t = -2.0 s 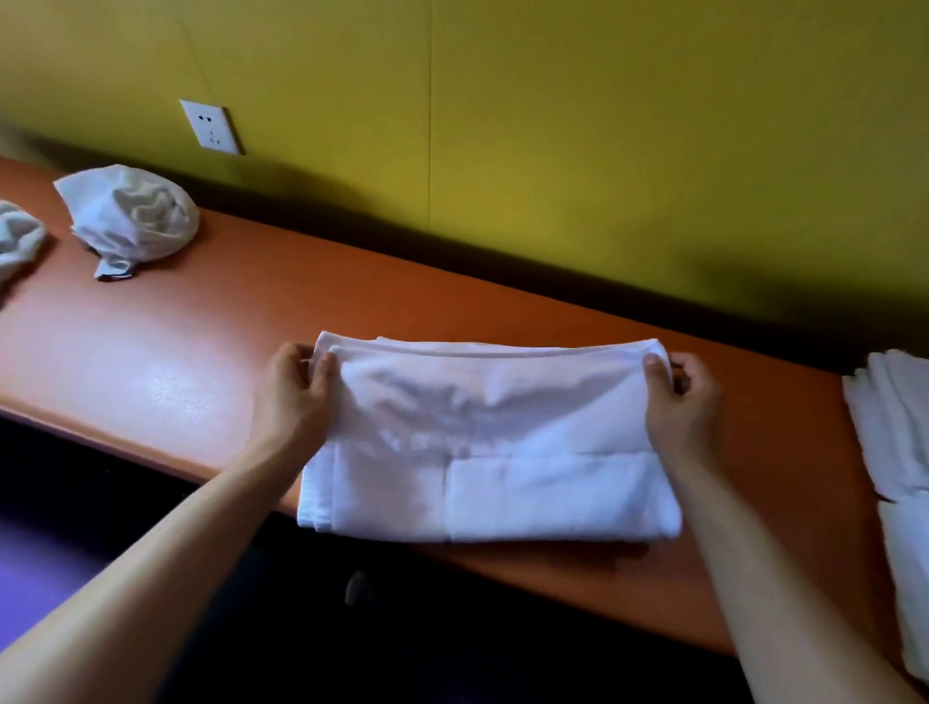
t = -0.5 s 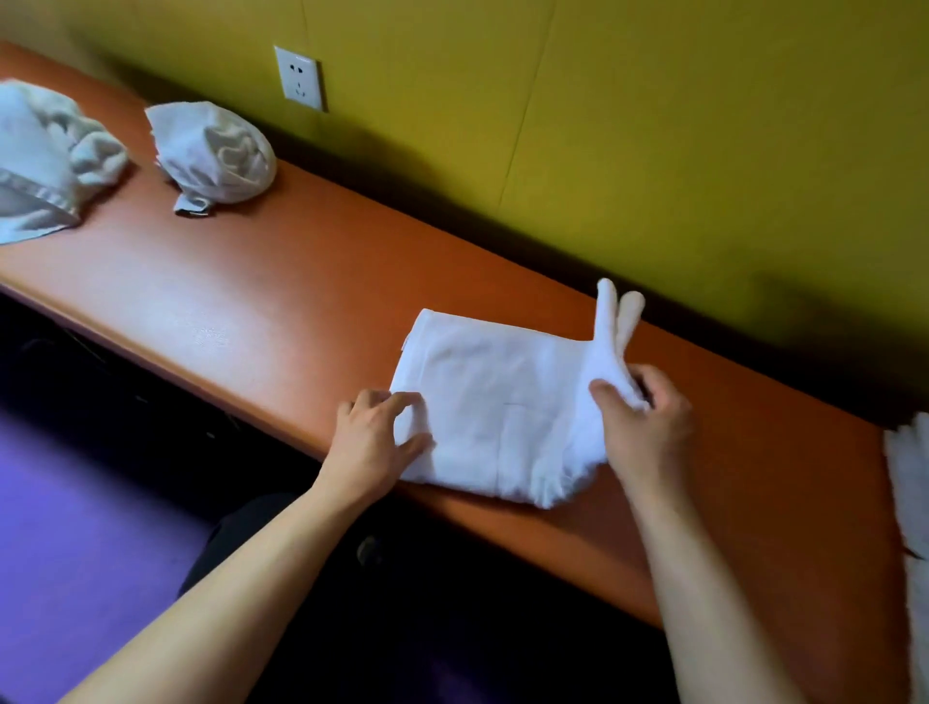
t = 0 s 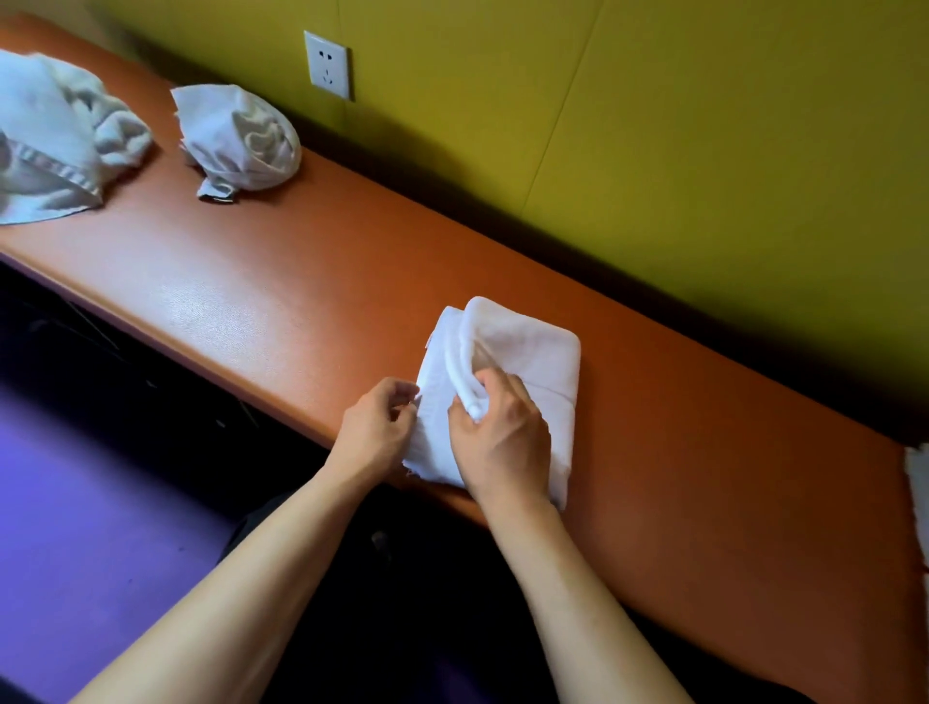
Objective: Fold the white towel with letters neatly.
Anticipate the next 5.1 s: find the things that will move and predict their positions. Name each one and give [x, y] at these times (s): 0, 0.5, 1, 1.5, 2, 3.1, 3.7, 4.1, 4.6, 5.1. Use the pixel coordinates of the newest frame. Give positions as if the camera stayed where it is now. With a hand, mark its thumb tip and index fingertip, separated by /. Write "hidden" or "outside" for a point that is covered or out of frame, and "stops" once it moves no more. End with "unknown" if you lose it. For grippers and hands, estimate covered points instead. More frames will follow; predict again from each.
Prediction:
thick white towel: [508, 385] [490, 391] [500, 424] [597, 497] [778, 540] outside outside outside outside outside
left hand: [407, 405]/[420, 396] [441, 390]/[419, 378] [464, 432]/[439, 408] [597, 505]/[575, 530] [854, 601]/[781, 538] outside outside outside outside [908, 683]/[901, 629]
right hand: [463, 400]/[474, 392] [496, 400]/[482, 387] [553, 434]/[557, 438] [707, 545]/[706, 526] outside outside outside outside outside outside

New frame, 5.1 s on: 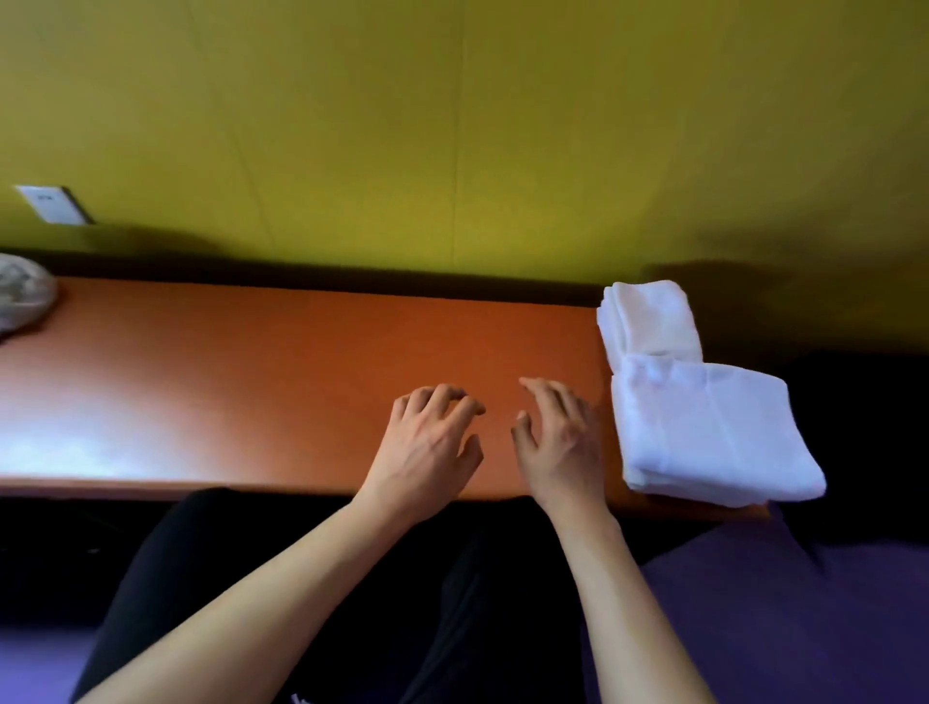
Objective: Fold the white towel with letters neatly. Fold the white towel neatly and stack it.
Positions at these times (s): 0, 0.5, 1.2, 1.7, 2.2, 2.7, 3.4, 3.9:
small white towel with label: [20, 292] [20, 292] [20, 292] outside [88, 344] [202, 378] [261, 409] [310, 354]
left hand: [472, 436]/[474, 411] [180, 445]/[183, 417] [43, 380]/[48, 367] [34, 336]/[21, 313] [114, 391]/[109, 378] [226, 411]/[234, 401] [174, 350]/[179, 325] [99, 284]/[89, 263]
right hand: [526, 417]/[524, 383] [268, 405]/[264, 371] [147, 367]/[143, 336] [143, 366]/[154, 341] [172, 393]/[169, 368] [244, 428]/[257, 388] [289, 353]/[282, 333] [400, 316]/[407, 308]

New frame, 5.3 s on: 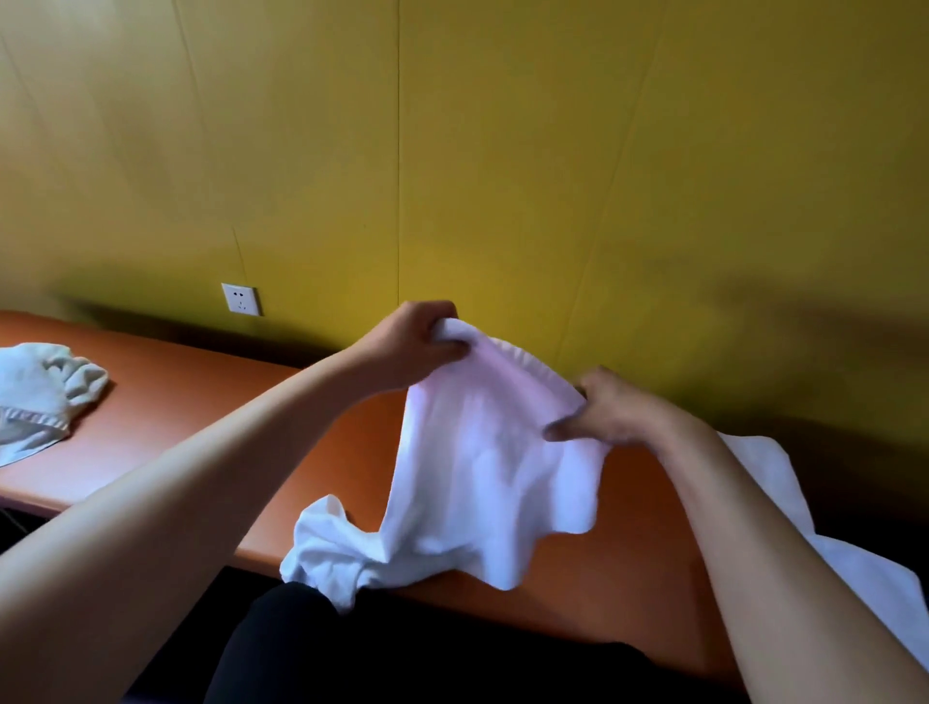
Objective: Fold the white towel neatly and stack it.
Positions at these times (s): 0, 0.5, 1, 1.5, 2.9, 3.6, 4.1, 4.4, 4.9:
small white towel with label: [472, 464] [464, 381] [538, 132] [538, 339] [487, 524] [488, 540] [486, 545] [486, 547] [483, 569]
left hand: [461, 350]/[445, 347] [400, 255]/[402, 248] outside [377, 264]/[387, 267] [414, 422]/[412, 431] [407, 569]/[408, 535] [396, 604]/[359, 591] [393, 606]/[373, 606] [366, 612]/[371, 596]
right hand: [543, 433]/[570, 426] [600, 281]/[601, 279] outside [731, 305]/[724, 305] [584, 440]/[582, 446] [565, 563]/[575, 551] [573, 639]/[602, 661] [576, 646]/[583, 651] [606, 641]/[602, 626]

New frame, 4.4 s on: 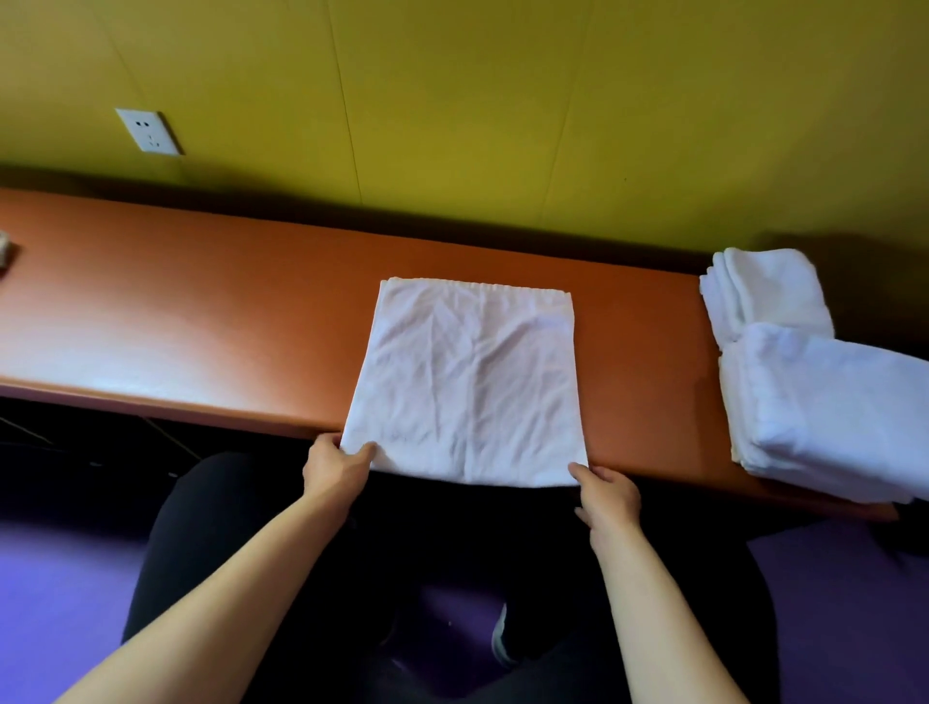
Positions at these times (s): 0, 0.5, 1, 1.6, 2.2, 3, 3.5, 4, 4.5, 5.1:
small white towel with label: [472, 382] [468, 400] [473, 379] [479, 376] [483, 381] [478, 399] [475, 405] [472, 417] [487, 429] [674, 307]
left hand: [374, 444]/[355, 446] [339, 448]/[343, 433] [349, 339]/[339, 353] [415, 347]/[400, 317] [456, 460]/[462, 389] [443, 396]/[433, 414] [424, 371]/[416, 337] [419, 400]/[398, 388] [455, 388]/[459, 392] [662, 273]/[663, 264]
right hand: [570, 466]/[577, 470] [603, 456]/[599, 442] [589, 338]/[592, 342] [551, 324]/[556, 306] [521, 402]/[528, 402] [522, 474]/[515, 430] [517, 376]/[519, 380] [515, 407]/[534, 421] [551, 396]/[549, 406] [796, 263]/[784, 266]

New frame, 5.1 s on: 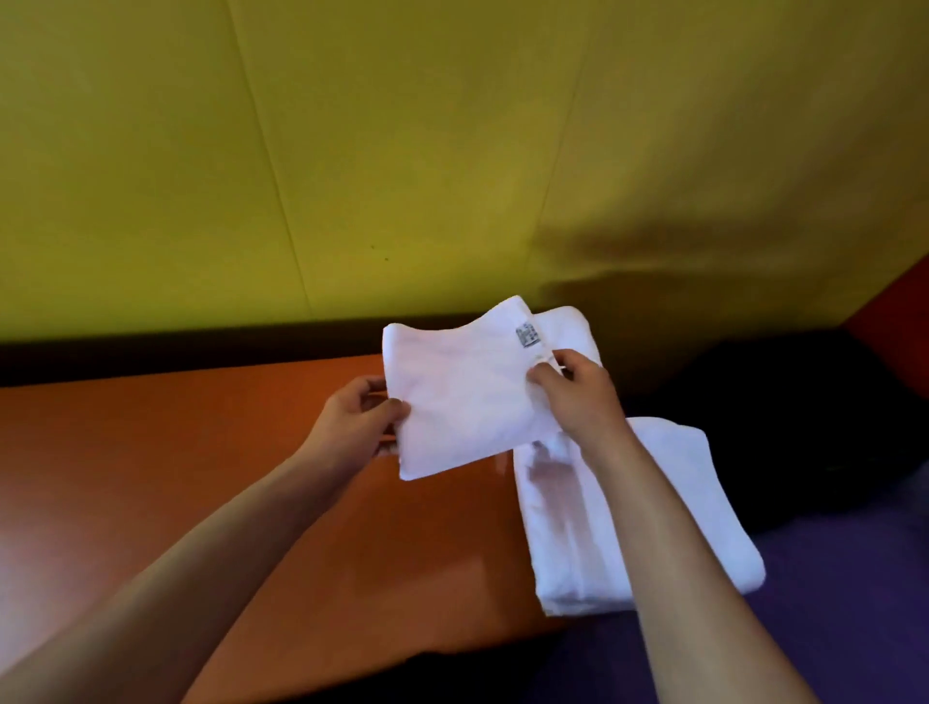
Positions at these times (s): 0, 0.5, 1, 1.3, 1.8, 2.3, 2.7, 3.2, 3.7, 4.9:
small white towel with label: [467, 392] [548, 365] [540, 367] [546, 362] [570, 330] [545, 368] [536, 362] [559, 346] stops
left hand: [400, 406]/[402, 391] [521, 365]/[508, 324] [512, 384]/[496, 354] [511, 376]/[506, 375] [524, 310]/[532, 327] [519, 381]/[506, 354] [496, 394]/[500, 365] [247, 519]/[252, 474] outside outside
right hand: [536, 368]/[528, 371] [599, 358]/[623, 335] [587, 367]/[602, 360] [596, 363]/[613, 350] [622, 286]/[645, 260] [571, 336]/[580, 315] [561, 353]/[559, 328] [352, 461]/[346, 414] outside outside

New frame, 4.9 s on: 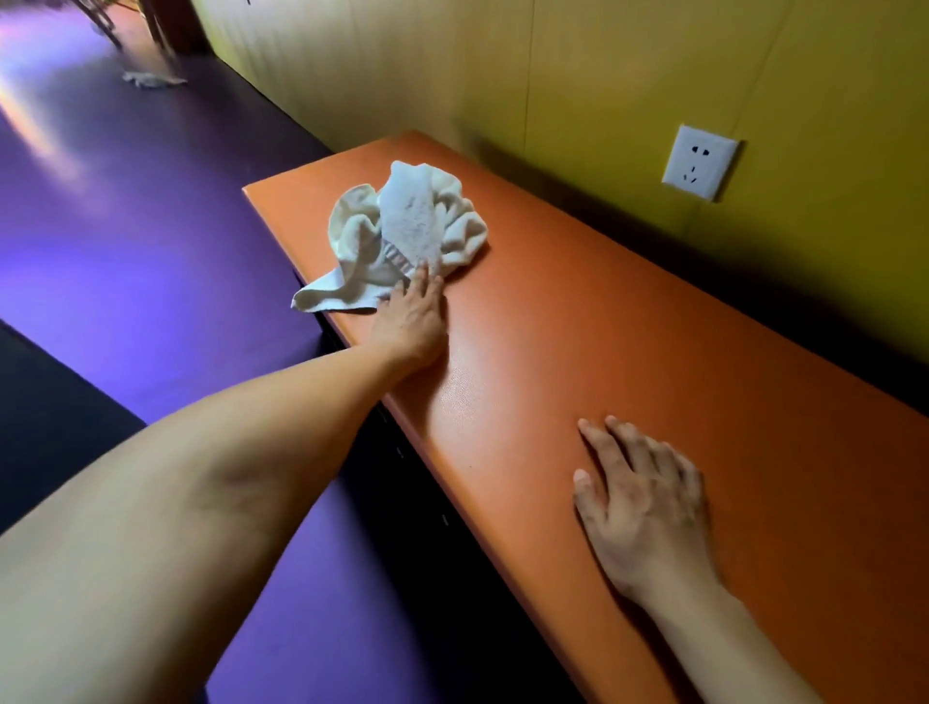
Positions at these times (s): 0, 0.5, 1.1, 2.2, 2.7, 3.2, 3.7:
off-white terry towel: [399, 235] [435, 288] [696, 578] outside outside hidden hidden
left hand: [438, 305]/[435, 276] [504, 413]/[516, 388] outside outside outside outside unknown
right hand: [585, 472]/[591, 427] [599, 501]/[600, 444] outside outside outside unknown

